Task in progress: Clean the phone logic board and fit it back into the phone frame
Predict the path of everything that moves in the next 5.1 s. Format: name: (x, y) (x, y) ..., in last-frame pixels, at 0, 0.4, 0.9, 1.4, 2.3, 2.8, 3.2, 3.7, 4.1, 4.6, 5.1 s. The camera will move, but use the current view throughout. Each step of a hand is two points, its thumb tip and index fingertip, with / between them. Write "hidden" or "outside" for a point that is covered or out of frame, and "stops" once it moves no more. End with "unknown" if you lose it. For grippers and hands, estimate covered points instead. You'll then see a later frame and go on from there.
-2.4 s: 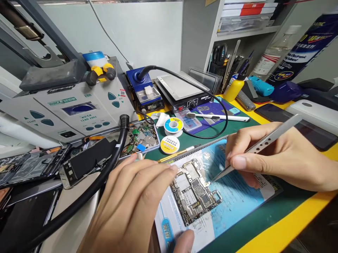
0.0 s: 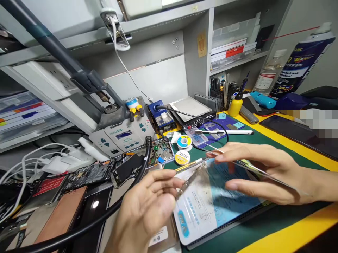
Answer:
phone logic board: (193, 176) (184, 175) (197, 181) (197, 180) (209, 199) (197, 190) (197, 187) (194, 190) (185, 188) (182, 193) (183, 195)
metal tweezers: (254, 169) (250, 162) (257, 166) (253, 164) (248, 161) (262, 169) (252, 179) (260, 178) (263, 176) (259, 178) (257, 178)
left hand: (174, 193)/(173, 177) (157, 176)/(188, 189) (177, 175)/(201, 202) (178, 171)/(191, 188) (192, 208)/(196, 180) (190, 201)/(187, 173) (186, 202)/(186, 173) (184, 201)/(183, 170) (181, 200)/(168, 162) (181, 198)/(172, 163) (183, 198)/(176, 165)
right hand: (228, 187)/(218, 162) (220, 175)/(209, 161) (218, 187)/(224, 185) (218, 183)/(225, 183) (213, 180)/(223, 183) (229, 178)/(235, 180) (228, 182)/(242, 192) (225, 182)/(241, 193) (225, 179)/(240, 191) (223, 185)/(234, 193) (224, 186)/(230, 192)

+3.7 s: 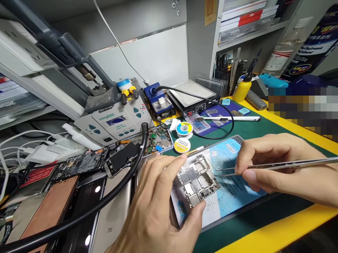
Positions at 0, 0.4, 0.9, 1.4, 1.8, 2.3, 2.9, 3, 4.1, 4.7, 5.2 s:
phone logic board: (196, 180) (186, 178) (183, 185) (184, 186) (184, 183) (192, 177) (189, 182) (189, 181) (198, 185) (199, 183) (195, 181)
metal tweezers: (277, 167) (280, 164) (275, 167) (272, 166) (266, 165) (267, 166) (265, 166) (266, 166) hidden hidden (269, 144)
left hand: (184, 191)/(185, 159) (181, 191)/(166, 150) (181, 189)/(172, 151) (184, 188)/(177, 153) (183, 188)/(176, 153) (183, 190)/(176, 154) (178, 193)/(176, 162) (176, 195)/(173, 162) (203, 204)/(191, 171) (207, 206)/(190, 169) (111, 165)/(102, 156)
right hand: (233, 172)/(250, 183) (234, 168)/(248, 180) (230, 175)/(240, 182) (231, 175)/(235, 181) (227, 176)/(233, 185) (231, 181)/(232, 187) (231, 178)/(227, 184) (231, 177)/(228, 184) unknown

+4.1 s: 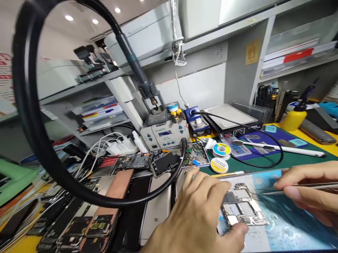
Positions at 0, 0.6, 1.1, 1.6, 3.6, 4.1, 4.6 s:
phone logic board: (240, 205) (241, 204) (236, 201) (236, 201) hidden (221, 197) (219, 190)
metal tweezers: hidden hidden (332, 184) (335, 189) (318, 171) (325, 182) (319, 192)
open phone frame: (134, 162) (134, 162) hidden hidden (280, 229) (301, 242) (295, 242)
left hand: (245, 226)/(232, 188) (250, 230)/(230, 188) (156, 167)/(150, 158) (143, 168)/(137, 158) unknown

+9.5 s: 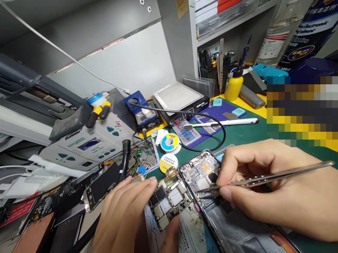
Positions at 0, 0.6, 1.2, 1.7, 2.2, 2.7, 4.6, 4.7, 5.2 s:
metal tweezers: (265, 179) (258, 180) (251, 180) (251, 180) (259, 180) (258, 182) (257, 183) (256, 180) (255, 183)
right hand: (224, 207)/(235, 202) (218, 199)/(231, 202) (217, 186)/(240, 201) (213, 187)/(233, 193) (215, 193)/(227, 192) (215, 192)/(230, 197) (215, 190)/(230, 197) (214, 188)/(229, 196) (212, 187)/(226, 194)

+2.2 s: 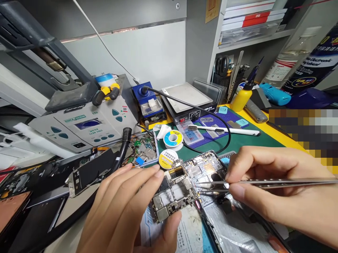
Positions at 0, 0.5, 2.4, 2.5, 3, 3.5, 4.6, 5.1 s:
right hand: (220, 193)/(233, 193) (221, 191)/(236, 197) (220, 189)/(235, 198) (220, 188)/(235, 196) (219, 186)/(232, 195) (207, 198)/(220, 184) (216, 186)/(230, 193) (218, 189)/(231, 196)

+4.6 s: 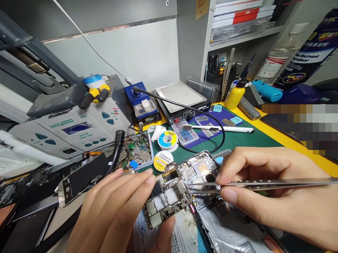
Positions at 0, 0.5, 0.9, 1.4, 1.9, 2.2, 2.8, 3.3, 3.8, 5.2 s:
right hand: (210, 188)/(223, 195) (212, 191)/(224, 198) (201, 197)/(214, 185) (212, 191)/(224, 198) (211, 190)/(225, 197) (213, 194)/(226, 198) (213, 192)/(225, 199) (213, 198)/(225, 197) (216, 199)/(232, 200) unknown

